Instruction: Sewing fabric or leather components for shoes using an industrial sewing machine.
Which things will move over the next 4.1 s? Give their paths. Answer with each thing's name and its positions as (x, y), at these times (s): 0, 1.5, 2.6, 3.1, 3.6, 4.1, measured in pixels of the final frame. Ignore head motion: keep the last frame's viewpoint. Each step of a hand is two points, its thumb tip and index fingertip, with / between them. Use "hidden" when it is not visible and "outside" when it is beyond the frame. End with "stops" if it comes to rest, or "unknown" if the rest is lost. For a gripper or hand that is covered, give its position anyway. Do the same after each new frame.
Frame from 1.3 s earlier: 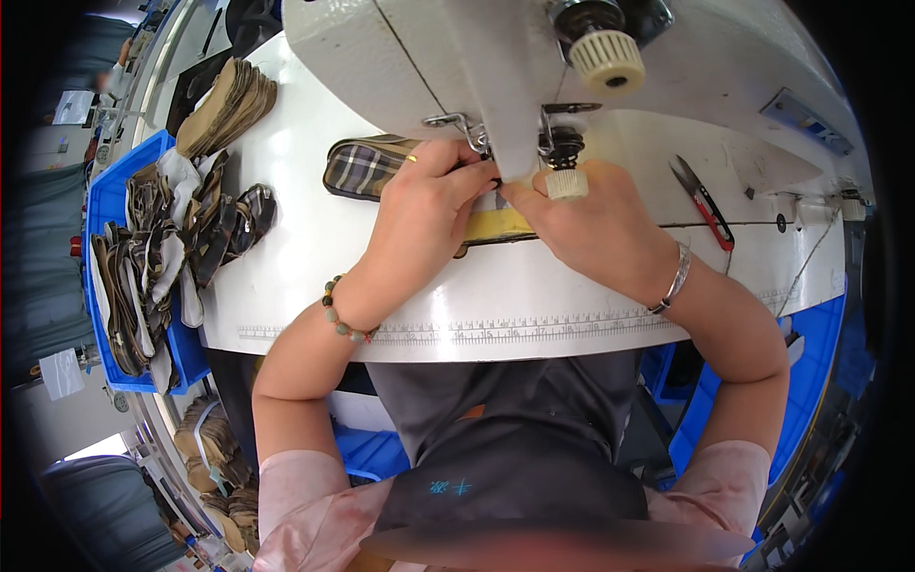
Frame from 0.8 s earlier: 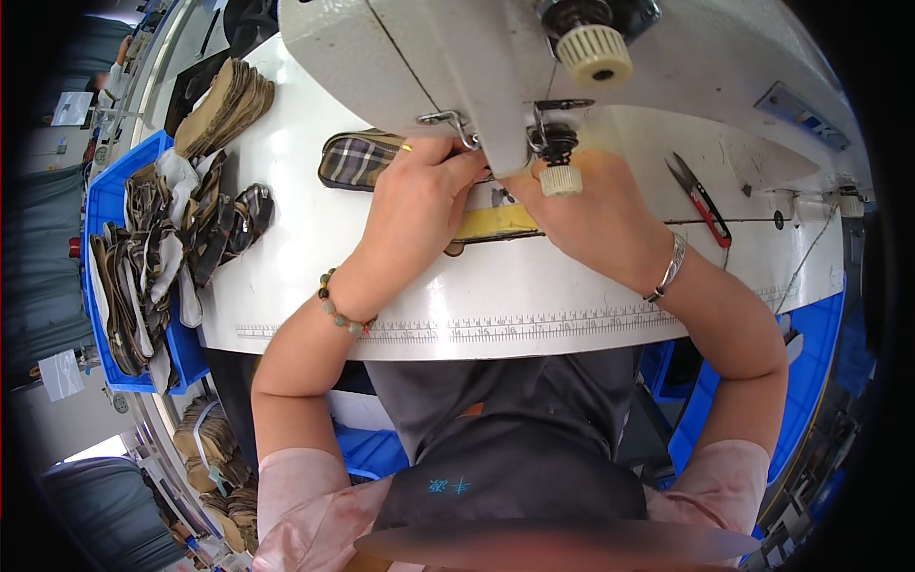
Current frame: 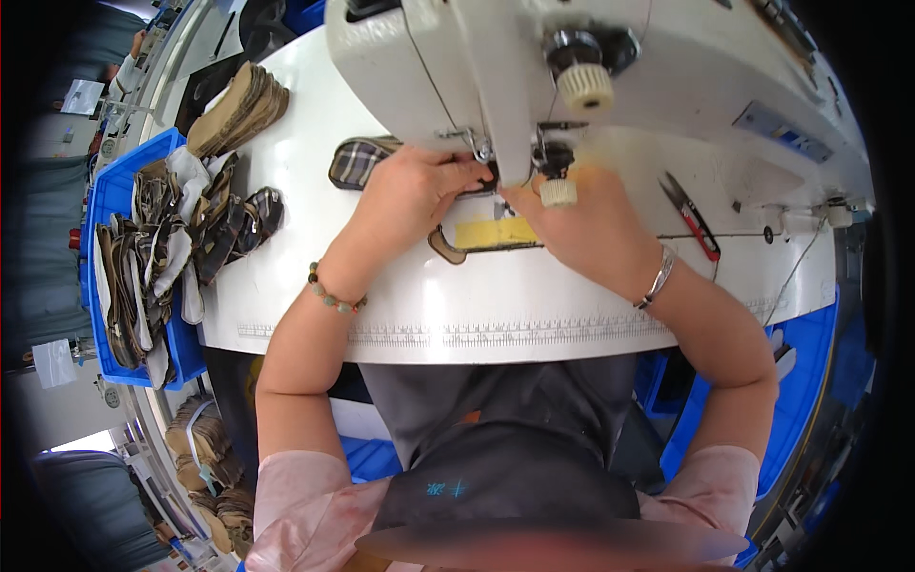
plaid fabric piece with tan lining: (410, 167) (418, 166) (412, 172) (412, 179) (411, 195) (418, 210)
left hand: (460, 184)/(481, 173) (484, 176)/(492, 170) (470, 192)/(481, 176) (472, 184)/(480, 167) stops
right hand: (522, 212)/(534, 210) (520, 193)/(514, 186) (532, 210)/(509, 191) (536, 198)/(509, 176) (542, 212)/(526, 200) (529, 203)/(517, 189)

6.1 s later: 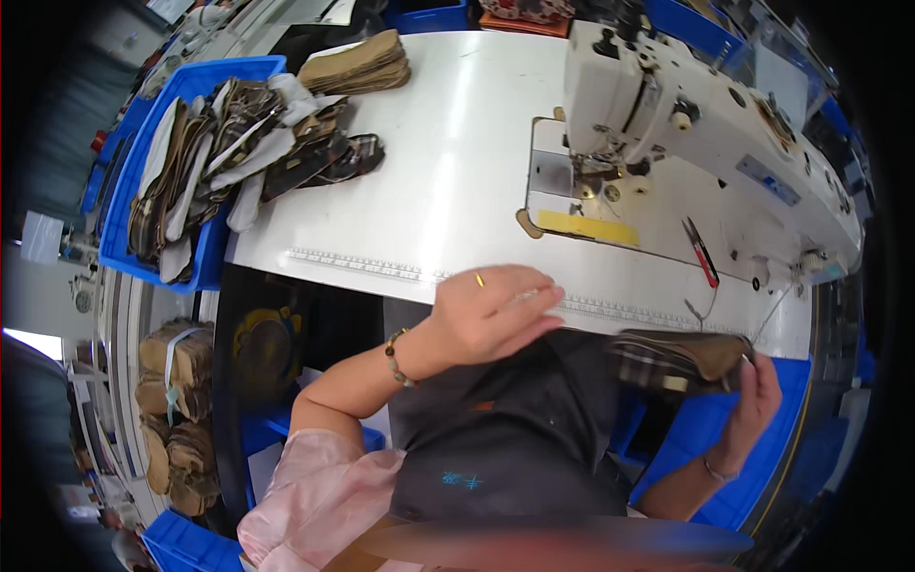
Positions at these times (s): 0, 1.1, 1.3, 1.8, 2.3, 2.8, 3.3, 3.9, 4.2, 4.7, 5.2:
plaid fabric piece with tan lining: hidden (291, 138) (421, 171) (521, 244) (517, 266) (542, 263) (531, 279) (549, 305) (537, 323) (529, 332) (512, 333)
left hand: (544, 308)/(552, 286) (231, 107)/(249, 100) (393, 117)/(409, 120) (503, 188)/(518, 190) (506, 211)/(519, 212) (540, 264)/(510, 179) (505, 230)/(521, 205) (529, 279)/(527, 244) (534, 293)/(532, 241) (544, 293)/(528, 283) (536, 295)/(527, 284)
right hand: (752, 371)/(748, 360) (654, 295)/(658, 275) (535, 265)/(540, 250) (570, 213)/(546, 218) (551, 240)/(539, 235) (565, 236)/(559, 229) (577, 256)/(582, 236) (573, 258)/(578, 232) (551, 276)/(550, 258) (547, 283)/(539, 273) (541, 288)/(543, 293)

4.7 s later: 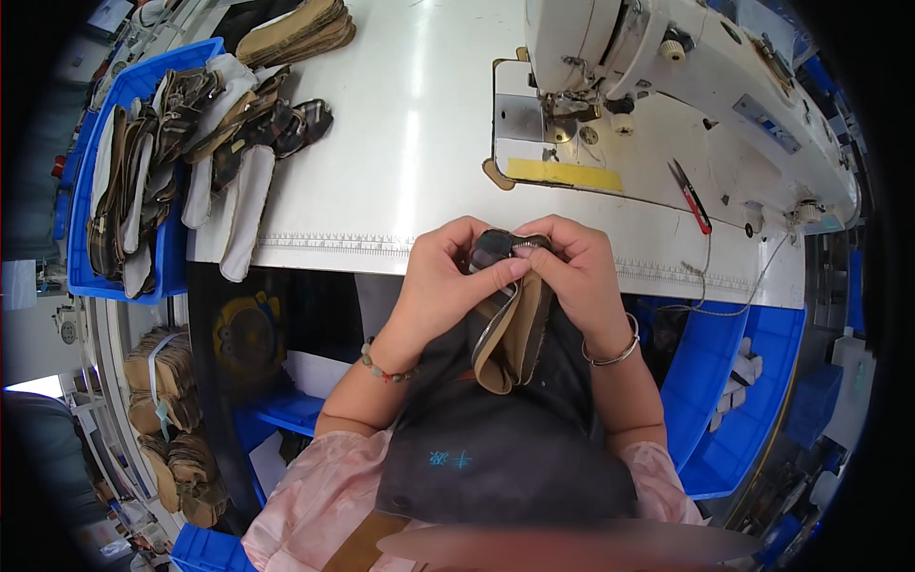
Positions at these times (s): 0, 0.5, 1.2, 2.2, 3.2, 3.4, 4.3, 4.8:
plaid fabric piece with tan lining: (509, 307) (491, 310) (488, 305) (504, 322) (509, 317) (508, 315) stops
red and black thread snips: (691, 197) (691, 197) (691, 197) (669, 217) (550, 273) (547, 270) stops
left hand: (521, 264)/(503, 253) (512, 267)/(502, 255) (489, 247)/(497, 243) (506, 271)/(515, 267) (507, 268)/(513, 264) (505, 268)/(513, 264) (495, 258)/(504, 246) (489, 256)/(503, 244)
right hand: (524, 252)/(514, 241) (518, 258)/(520, 262) (522, 253)/(518, 255) (671, 217)/(666, 211) (539, 281)/(551, 265) (535, 280)/(547, 263) (541, 272)/(551, 259) (538, 272)/(549, 255)

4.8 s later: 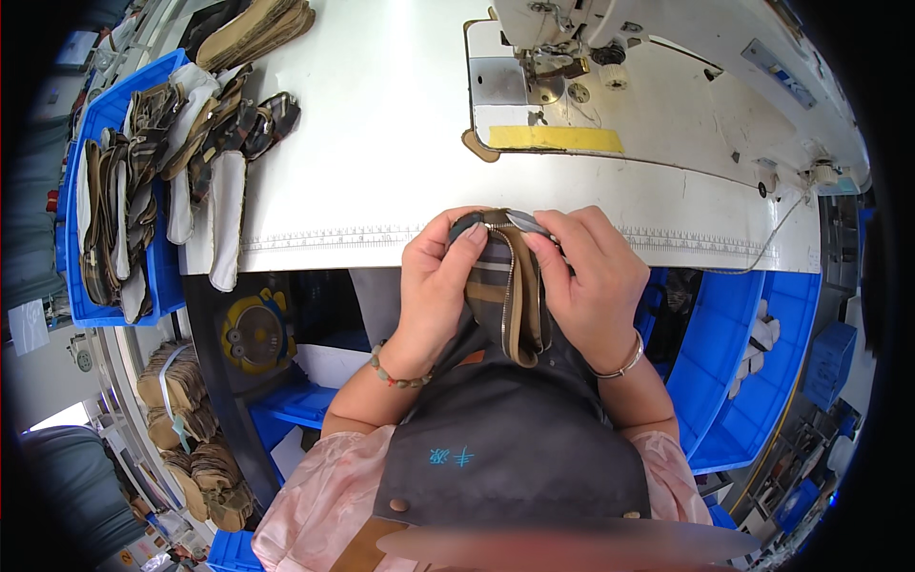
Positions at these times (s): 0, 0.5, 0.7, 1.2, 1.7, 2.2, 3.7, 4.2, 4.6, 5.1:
red and black thread snips: (543, 232) (541, 224) (541, 228) (537, 227) (553, 230) (557, 251) (542, 245) (546, 229) (521, 287) (539, 289)
left hand: (478, 228)/(493, 212) (480, 232)/(497, 217) (481, 230)/(499, 217) (484, 231)/(499, 217) (463, 239)/(480, 220) (477, 251)/(484, 231) (483, 233)/(499, 235) (500, 241)/(506, 222) (497, 250)/(507, 239) (518, 253)/(507, 220)
right hand: (534, 240)/(545, 221) (530, 231)/(542, 212) (535, 234)/(544, 216) (528, 236)/(540, 216) (541, 228)/(555, 209) (506, 263)/(526, 266) (533, 254)/(537, 220) (537, 237)/(539, 205) (522, 268)/(520, 237) (539, 260)/(550, 236)

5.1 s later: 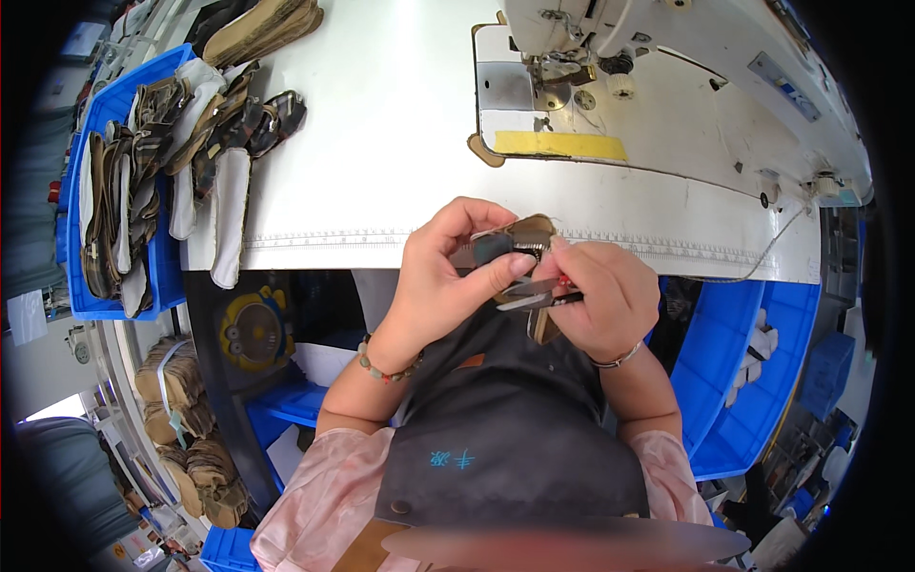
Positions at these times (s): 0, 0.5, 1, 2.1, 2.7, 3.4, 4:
plaid fabric piece with tan lining: (518, 275) (442, 254) (451, 148) (441, 134) (442, 133) (441, 134) (448, 99)
red and black thread snips: (540, 295) (633, 216) (690, 147) stops
left hand: (519, 258)/(510, 225) (464, 212)/(467, 188) (516, 154)/(528, 109) (459, 158)/(500, 148) (482, 164)/(506, 151) (479, 170)/(511, 154) (488, 114)/(515, 101)
right hand: (540, 265)/(552, 242) (608, 223)/(625, 190) (558, 160)/(560, 147) (553, 172)/(537, 153) (552, 169)/(540, 155) (555, 175)/(545, 159) (563, 145)/(544, 121)

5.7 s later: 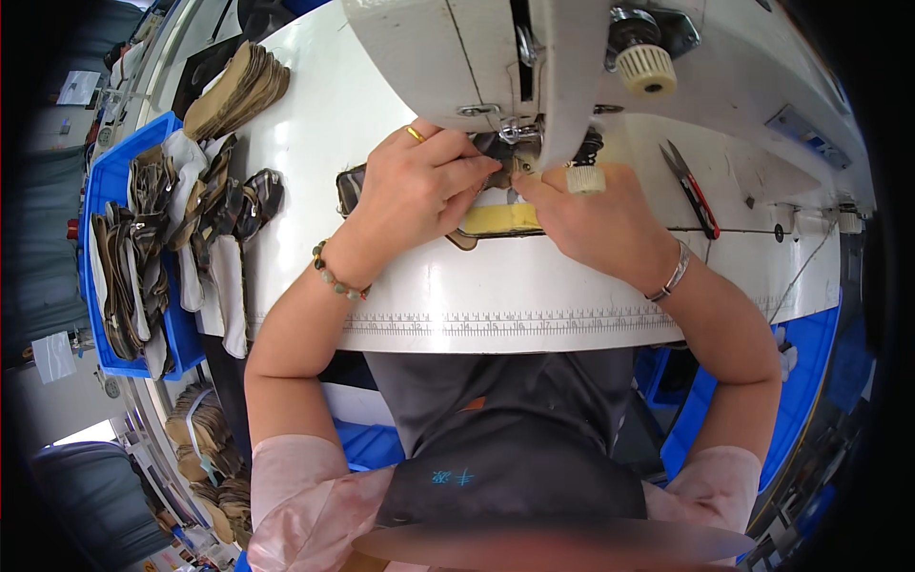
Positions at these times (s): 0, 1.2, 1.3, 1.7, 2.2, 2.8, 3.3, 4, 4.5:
left hand: (471, 178)/(489, 168) (476, 175)/(498, 160) (476, 175)/(498, 159) (483, 177)/(502, 164) (485, 184)/(507, 167) (486, 185)/(511, 163) (487, 187)/(510, 162) (480, 173)/(507, 153) (473, 169)/(498, 158)
right hand: (542, 201)/(524, 186) (535, 194)/(521, 171) (530, 201)/(519, 177) (529, 197)/(530, 186) (534, 214)/(521, 191) (524, 221)/(518, 197) (523, 220)/(518, 195) (529, 206)/(519, 178) (539, 207)/(517, 171)

